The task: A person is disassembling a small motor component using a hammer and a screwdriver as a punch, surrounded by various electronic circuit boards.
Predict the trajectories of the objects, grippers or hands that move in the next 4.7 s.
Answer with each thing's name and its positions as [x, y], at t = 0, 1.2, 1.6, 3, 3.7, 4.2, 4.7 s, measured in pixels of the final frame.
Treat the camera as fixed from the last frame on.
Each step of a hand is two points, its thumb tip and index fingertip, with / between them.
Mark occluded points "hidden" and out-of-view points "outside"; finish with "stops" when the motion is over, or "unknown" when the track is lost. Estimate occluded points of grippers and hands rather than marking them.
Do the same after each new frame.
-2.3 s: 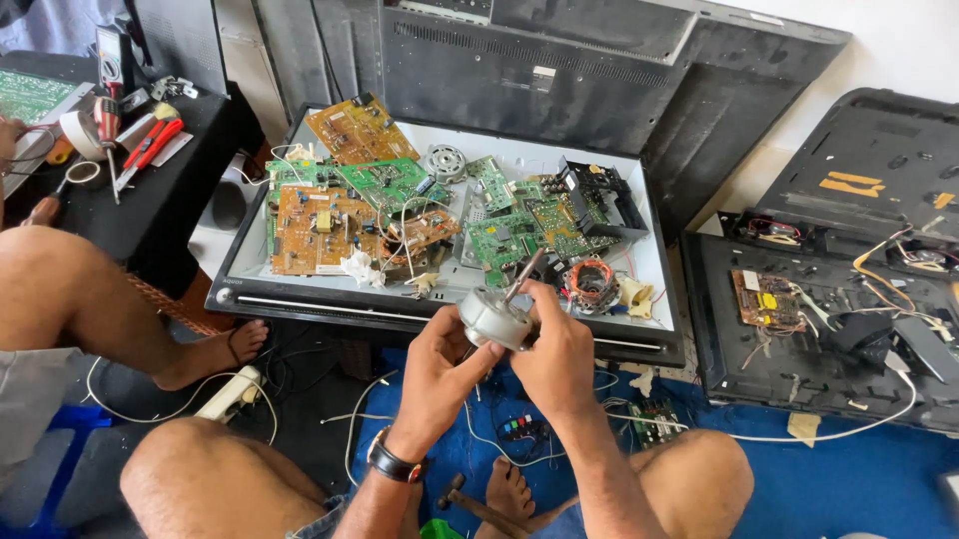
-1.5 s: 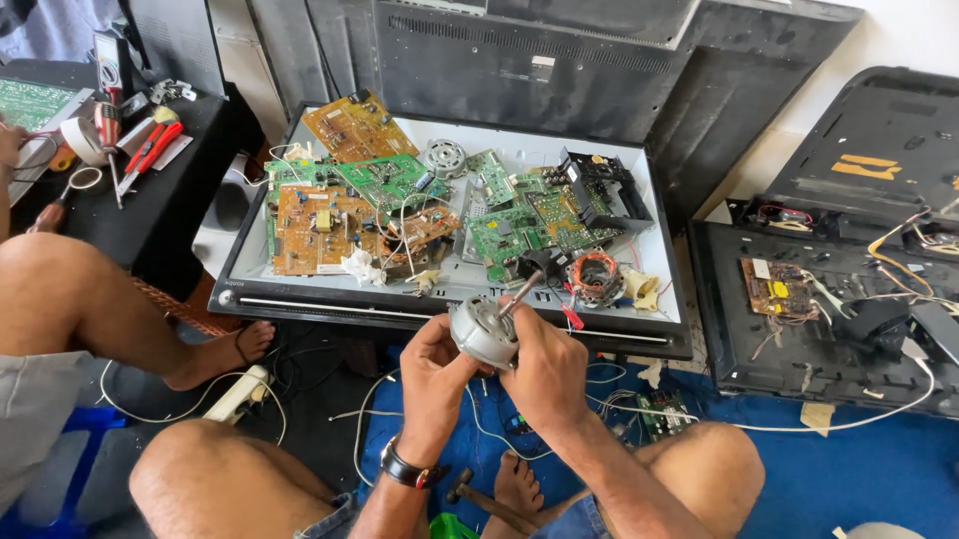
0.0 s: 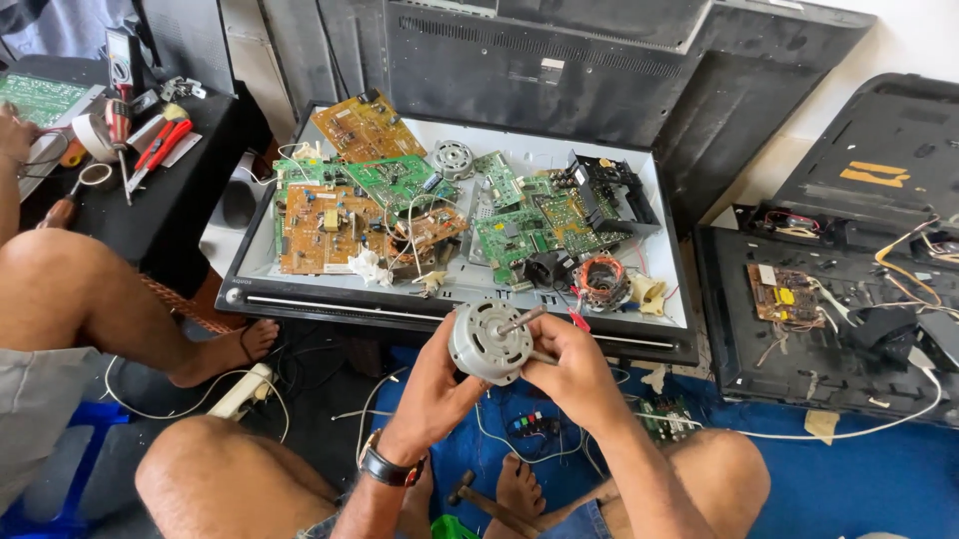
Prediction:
round silver motor with shaft: [490, 340] [494, 323] [513, 261] [492, 203] [491, 205] [494, 199] [510, 210]
wooden-handled ball-peen hammer: [498, 511] [498, 511] [498, 511] [537, 435] [531, 245] [535, 256] [553, 238]
left hand: [498, 375]/[492, 311] [522, 381]/[496, 280] [533, 319]/[519, 202] [514, 232]/[486, 174] [511, 231]/[494, 169] [516, 229]/[496, 173] [525, 237]/[509, 178]
right hand: [512, 369]/[506, 345] [513, 357]/[502, 335] [533, 288]/[525, 269] [588, 495]/[575, 489] [559, 312]/[550, 326] [555, 329]/[548, 340] [595, 334]/[585, 332]

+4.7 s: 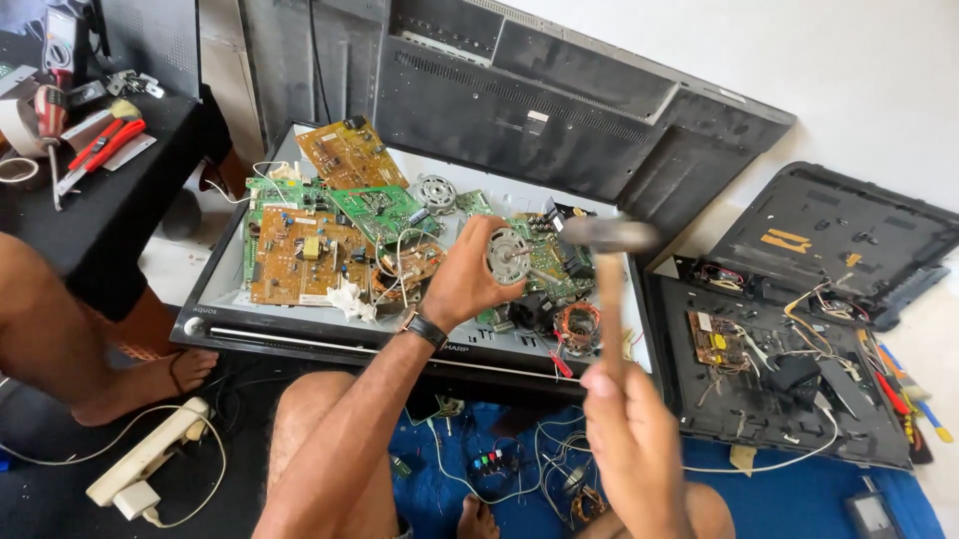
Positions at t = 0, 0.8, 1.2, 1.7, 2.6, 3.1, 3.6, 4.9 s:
wooden-handled ball-peen hammer: [611, 314] [562, 321] [568, 313] [562, 319] [624, 325] [603, 341] [694, 445] [553, 301]
right hand: [608, 390]/[594, 386] [562, 369]/[554, 378] [587, 376]/[584, 387] [561, 369]/[552, 382] [607, 392]/[594, 394] [569, 382]/[562, 388] [746, 465]/[760, 457] [548, 358]/[541, 369]

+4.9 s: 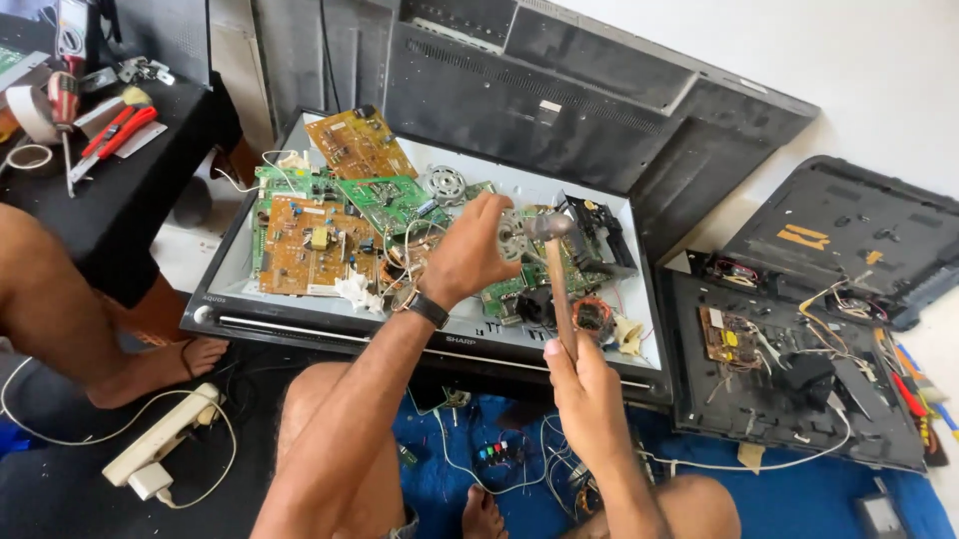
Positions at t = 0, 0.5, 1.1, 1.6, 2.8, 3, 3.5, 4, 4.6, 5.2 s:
round silver motor with shaft: [511, 237] [500, 233] [503, 232] [496, 225] [500, 241] [498, 239] [510, 245] [494, 227] [519, 235] [523, 235]
wooden-handled ball-peen hammer: [562, 295] [579, 309] [778, 476] [641, 295] [576, 263] [572, 262] [565, 264] [590, 286] [609, 303] [621, 296]
left hand: [513, 269]/[509, 206] [506, 263]/[504, 203] [510, 261]/[504, 198] [514, 251]/[502, 205] [510, 221]/[510, 220] [501, 222]/[511, 210] [535, 290]/[527, 224] [515, 255]/[498, 199] [530, 260]/[526, 207] [532, 254]/[526, 200]
right hand: [554, 352]/[546, 363] [568, 363]/[558, 378] [821, 475]/[776, 497] [590, 309]/[580, 309] [536, 290]/[527, 296] [537, 291]/[526, 296] [540, 283]/[531, 301] [589, 295]/[559, 304] [583, 357]/[561, 362] [627, 370]/[609, 399]

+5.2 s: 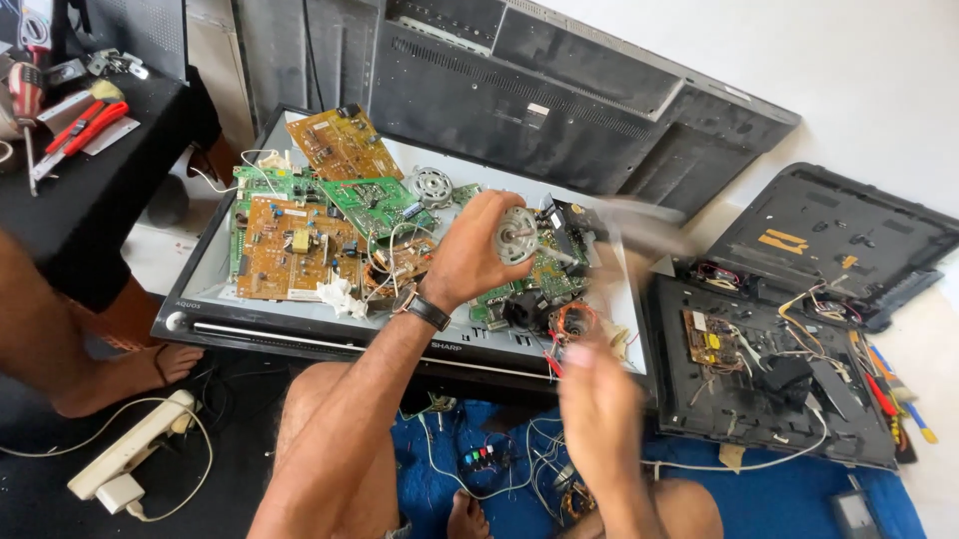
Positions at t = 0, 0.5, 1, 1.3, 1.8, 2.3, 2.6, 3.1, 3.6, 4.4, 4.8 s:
round silver motor with shaft: [514, 237] [517, 237] [502, 235] [513, 239] [512, 234] [512, 238] [511, 235] [512, 237] [494, 232] [496, 236] [510, 236]
wooden-handled ball-peen hammer: [611, 299] [553, 313] [569, 310] [564, 304] [555, 301] [566, 300] [775, 422] [547, 297] [569, 300] [530, 301] [540, 293]
left hand: [523, 256]/[518, 202] [517, 258]/[520, 205] [500, 262]/[504, 213] [508, 267]/[515, 214] [506, 260]/[509, 211] [506, 260]/[512, 208] [513, 260]/[516, 207] [509, 260]/[516, 211] [501, 258]/[507, 209] [491, 262]/[498, 211] [514, 267]/[510, 213]
right hand: [617, 374]/[599, 403] [549, 360]/[540, 369] [556, 365]/[543, 380] [550, 359]/[539, 368] [580, 372]/[584, 389] [564, 357]/[549, 366] [608, 391]/[599, 395] [547, 346]/[537, 366] [562, 354]/[550, 381] [540, 360]/[533, 380] [535, 339]/[525, 365]

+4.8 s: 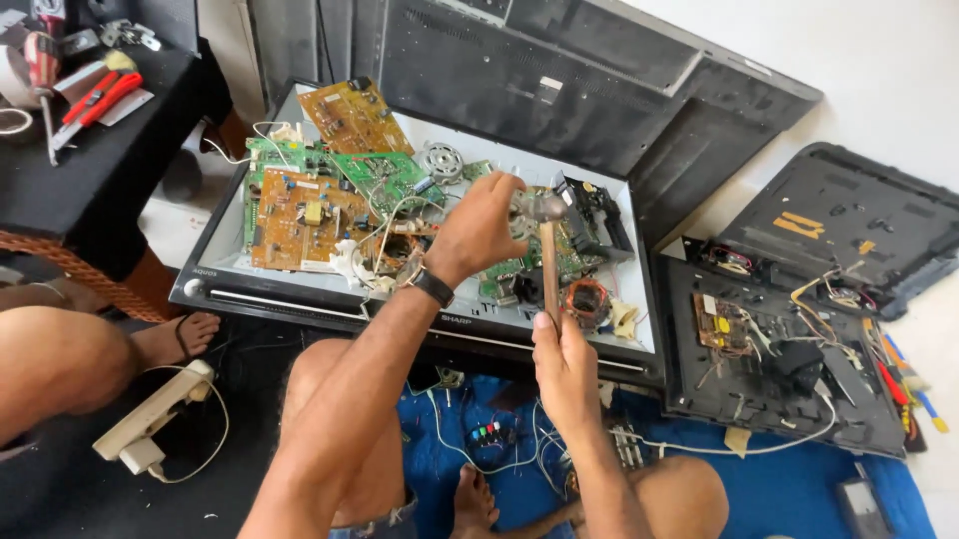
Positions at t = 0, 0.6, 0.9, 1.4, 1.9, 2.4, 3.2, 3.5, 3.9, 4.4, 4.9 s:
round silver motor with shaft: [520, 216] [514, 224] [518, 215] [500, 211] [512, 206] [520, 190] [526, 179] [527, 200] [540, 236] [542, 242] [519, 191]
wooden-handled ball-peen hammer: [550, 273] [604, 313] [552, 275] [589, 297] [593, 250] [589, 245] [586, 252] [577, 258] [632, 228] [630, 222] [610, 269]
left hand: [523, 248]/[520, 193] [509, 247]/[514, 191] [515, 239]/[521, 184] [507, 240]/[509, 179] [546, 210]/[526, 186] [472, 139]/[522, 154] [512, 186]/[548, 195] [532, 217]/[543, 212] [546, 275]/[551, 220] [554, 286]/[551, 224] [544, 225]/[531, 171]
right hand: [544, 319]/[535, 345] [574, 352]/[564, 373] [555, 327]/[545, 345] [569, 345]/[558, 369] [544, 268]/[554, 259] [546, 262]/[525, 265] [548, 260]/[520, 268] [551, 259]/[526, 259] [593, 232]/[579, 219] [578, 234]/[576, 212] [598, 317]/[573, 324]

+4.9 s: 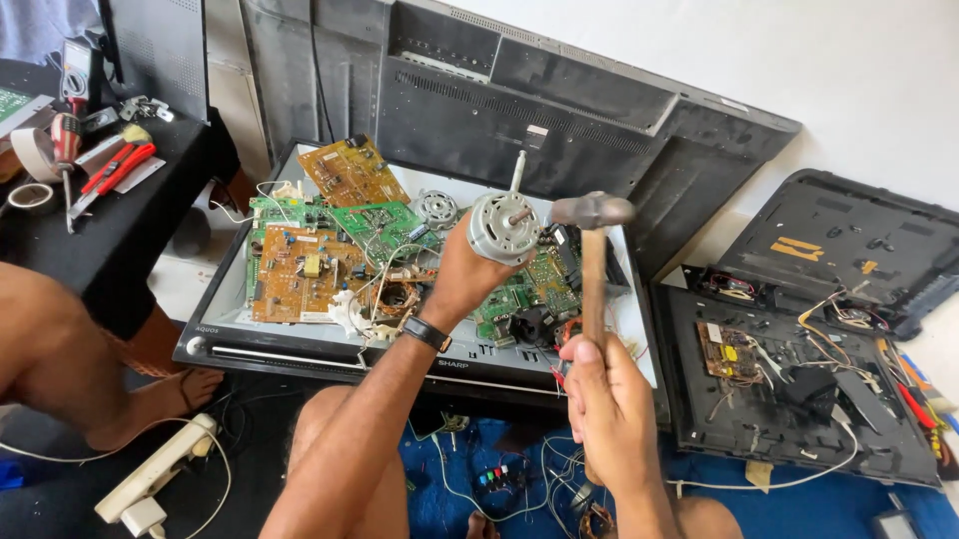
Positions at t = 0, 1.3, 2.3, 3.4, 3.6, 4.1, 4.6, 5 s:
round silver motor with shaft: [505, 229] [510, 220] [516, 230] [506, 224] [516, 230] [507, 232] [485, 219] [498, 226]
wooden-handled ball-peen hammer: [593, 299] [568, 278] [599, 298] [848, 333] [853, 389] [586, 302] [582, 318] [590, 296]
left hand: [531, 260]/[515, 210] [547, 269]/[507, 196] [543, 270]/[506, 189] [538, 255]/[501, 192] [542, 259]/[512, 197] [535, 262]/[505, 198] [521, 252]/[487, 192] [528, 254]/[493, 197]
right hand: [585, 347]/[563, 355] [562, 320]/[546, 337] [604, 344]/[577, 345] [790, 408]/[745, 382] [697, 389]/[687, 375] [593, 351]/[576, 369] [581, 363]/[564, 382] [593, 349]/[571, 359]

